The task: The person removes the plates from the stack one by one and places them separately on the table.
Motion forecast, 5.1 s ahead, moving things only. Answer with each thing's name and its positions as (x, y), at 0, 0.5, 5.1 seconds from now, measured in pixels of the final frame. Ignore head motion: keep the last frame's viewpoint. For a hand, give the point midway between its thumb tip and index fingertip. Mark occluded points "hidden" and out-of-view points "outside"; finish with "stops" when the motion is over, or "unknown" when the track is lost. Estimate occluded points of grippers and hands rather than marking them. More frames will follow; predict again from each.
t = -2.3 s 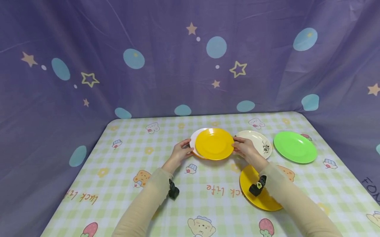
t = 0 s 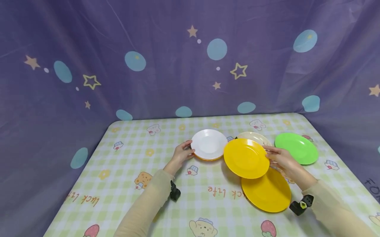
yellow plate: (246, 158) (256, 161) (315, 189)
right hand: (260, 150) (269, 153) (325, 177)

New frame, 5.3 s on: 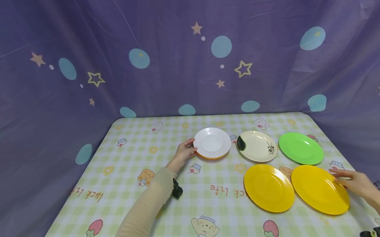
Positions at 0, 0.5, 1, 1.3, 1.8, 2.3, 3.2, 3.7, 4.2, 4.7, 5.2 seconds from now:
white plate: (212, 142) (212, 142) (212, 142) (212, 142) (212, 142) (212, 142) (211, 142) (208, 141) (205, 142) (199, 140) (188, 138)
left hand: (192, 144) (191, 144) (191, 144) (191, 144) (191, 143) (191, 144) (190, 144) (188, 144) (184, 143) (178, 141) (166, 141)
right hand: (328, 175) (308, 164) (275, 152) (256, 147) (240, 143) (230, 144) (223, 143) stops

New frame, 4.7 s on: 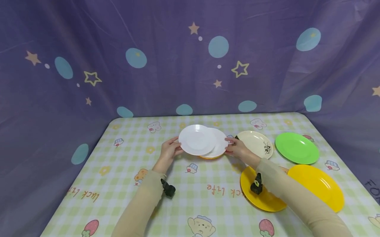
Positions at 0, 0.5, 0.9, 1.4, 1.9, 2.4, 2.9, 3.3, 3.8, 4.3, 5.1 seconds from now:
white plate: (197, 140) (185, 138) (178, 138) (172, 140) (168, 142) (169, 144) stops
left hand: (176, 141) (163, 141) (157, 142) (150, 144) (146, 146) (148, 147) (149, 147) (149, 147) (149, 148) (148, 147) (162, 142)

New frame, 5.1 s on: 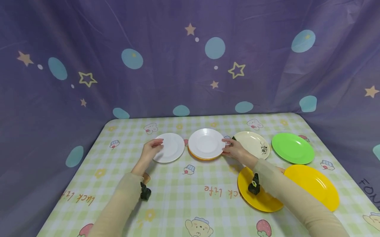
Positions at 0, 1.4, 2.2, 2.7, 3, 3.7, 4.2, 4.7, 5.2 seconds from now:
left hand: (159, 143) (185, 142) (187, 142) (187, 142) (186, 142) (185, 142) (185, 142) (182, 142) (179, 142)

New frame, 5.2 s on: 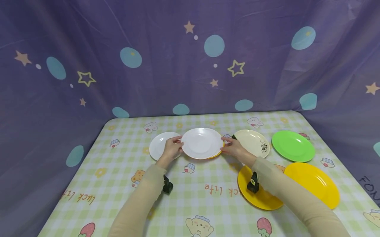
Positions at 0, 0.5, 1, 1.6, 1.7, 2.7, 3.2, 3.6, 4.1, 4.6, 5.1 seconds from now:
white plate: (200, 143) (196, 143) (192, 141) (182, 140) (180, 140) (162, 140) (153, 140) (145, 141) (135, 143) (129, 145) (128, 148)
left hand: (178, 141) (175, 140) (171, 140) (161, 140) (159, 141) (141, 142) (131, 144) (123, 146) (113, 147) (107, 150) (106, 153)

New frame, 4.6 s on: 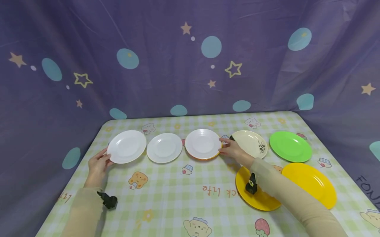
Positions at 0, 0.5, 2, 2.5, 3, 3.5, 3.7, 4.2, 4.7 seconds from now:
left hand: (104, 152) (103, 154) (104, 157) (106, 157) (108, 146) (130, 140) (141, 140) (158, 141) (172, 141)

